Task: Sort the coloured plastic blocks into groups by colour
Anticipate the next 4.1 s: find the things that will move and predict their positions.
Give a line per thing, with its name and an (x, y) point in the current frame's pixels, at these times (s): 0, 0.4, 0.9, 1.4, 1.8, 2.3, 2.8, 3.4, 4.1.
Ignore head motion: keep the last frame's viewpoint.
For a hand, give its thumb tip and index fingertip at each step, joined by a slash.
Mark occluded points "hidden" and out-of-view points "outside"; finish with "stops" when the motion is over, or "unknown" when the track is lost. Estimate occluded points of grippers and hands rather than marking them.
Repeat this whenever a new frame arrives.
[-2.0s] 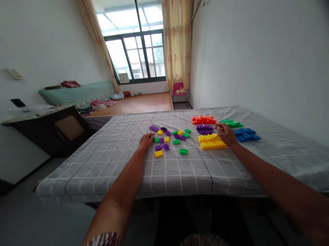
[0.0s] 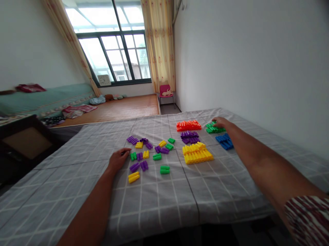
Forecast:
green plastic block: (169, 147) (169, 147) (179, 138) (187, 129) (212, 127) hidden hidden hidden hidden
green plastic block: (172, 141) (172, 141) (172, 141) (172, 141) (172, 141) (172, 141) (175, 138) (218, 125) hidden
right hand: (213, 126)/(212, 122) (209, 120)/(206, 118) unknown

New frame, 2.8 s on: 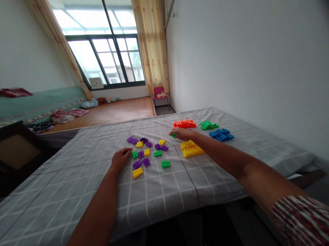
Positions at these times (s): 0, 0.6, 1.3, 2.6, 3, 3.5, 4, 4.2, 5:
green plastic block: (173, 135) (211, 122) hidden hidden hidden hidden hidden hidden hidden
green plastic block: (158, 153) (158, 153) (158, 153) (207, 119) (202, 124) (202, 125) hidden hidden hidden
green plastic block: (135, 154) (135, 154) (135, 154) (135, 154) (135, 154) (135, 154) (135, 154) (135, 154) (183, 121)
right hand: (177, 136)/(170, 135) (214, 124)/(208, 119) (174, 131)/(170, 131) (208, 121)/(206, 117) (203, 127)/(200, 125) (205, 127)/(200, 126) (173, 131)/(170, 130) (147, 152)/(141, 153) (183, 121)/(184, 120)

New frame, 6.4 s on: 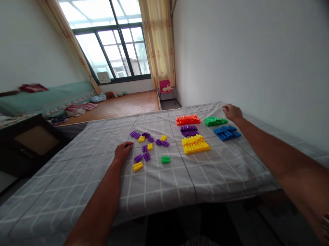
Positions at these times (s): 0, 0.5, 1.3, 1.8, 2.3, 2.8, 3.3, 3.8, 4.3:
green plastic block: (166, 160) (165, 161) (224, 118) (223, 120) hidden hidden hidden hidden hidden
purple plastic block: (146, 135) (146, 135) (146, 135) (146, 135) (146, 135) (146, 135) (148, 137) (171, 128) (193, 128)
right hand: (224, 109)/(222, 108) (169, 163)/(162, 168) (224, 115)/(227, 116) (223, 115)/(226, 117) (196, 117)/(195, 117) (159, 142)/(160, 143) (147, 139)/(145, 137) (171, 131)/(170, 128) (195, 133)/(192, 127)

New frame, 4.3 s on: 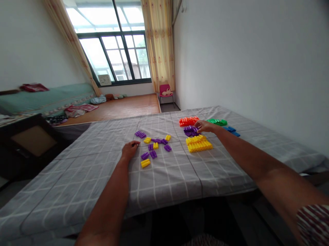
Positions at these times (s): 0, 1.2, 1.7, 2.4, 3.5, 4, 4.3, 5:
purple plastic block: (142, 135) (142, 136) (147, 136) (196, 127) hidden hidden hidden hidden
purple plastic block: (138, 133) (138, 133) (138, 133) (138, 133) (145, 132) (164, 128) (190, 128) (188, 130)
right hand: (198, 133)/(195, 128) (143, 140)/(140, 135) (145, 142)/(148, 137) (194, 125)/(199, 128) (147, 134)/(145, 130) (166, 132)/(165, 129) (191, 131)/(190, 129) (186, 131)/(186, 130)

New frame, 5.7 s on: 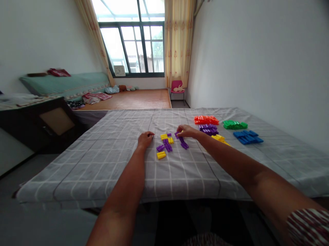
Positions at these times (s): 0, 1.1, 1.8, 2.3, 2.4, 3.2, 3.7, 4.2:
purple plastic block: (181, 140) (181, 140) (186, 144) (183, 137) (183, 137) (219, 127) (218, 131) hidden
purple plastic block: (185, 146) (185, 146) (185, 146) (185, 146) (185, 146) (185, 146) (185, 146) (196, 138)
right hand: (178, 136)/(178, 134) (181, 140)/(175, 137) (190, 144)/(182, 146) (181, 135)/(182, 134) (182, 134)/(182, 134) (218, 127)/(220, 128) (216, 126)/(216, 126) (194, 142)/(190, 138)

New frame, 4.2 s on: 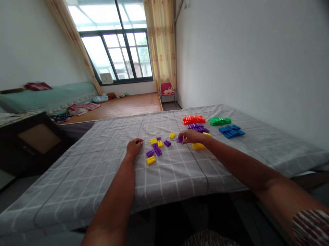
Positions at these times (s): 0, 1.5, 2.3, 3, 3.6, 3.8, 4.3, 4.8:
purple plastic block: (167, 143) (167, 142) (205, 127) hidden hidden hidden hidden hidden
purple plastic block: (155, 147) (155, 147) (155, 147) (155, 147) (160, 144) (180, 127) (198, 126) hidden
purple plastic block: (159, 139) (159, 139) (159, 139) (159, 139) (159, 139) (159, 139) (159, 139) (176, 139)
right hand: (183, 143)/(179, 139) (166, 145)/(166, 143) (204, 128)/(206, 127) (184, 134)/(181, 131) (161, 148)/(158, 144) (179, 129)/(180, 127) (197, 126)/(199, 126) (159, 143)/(155, 140)

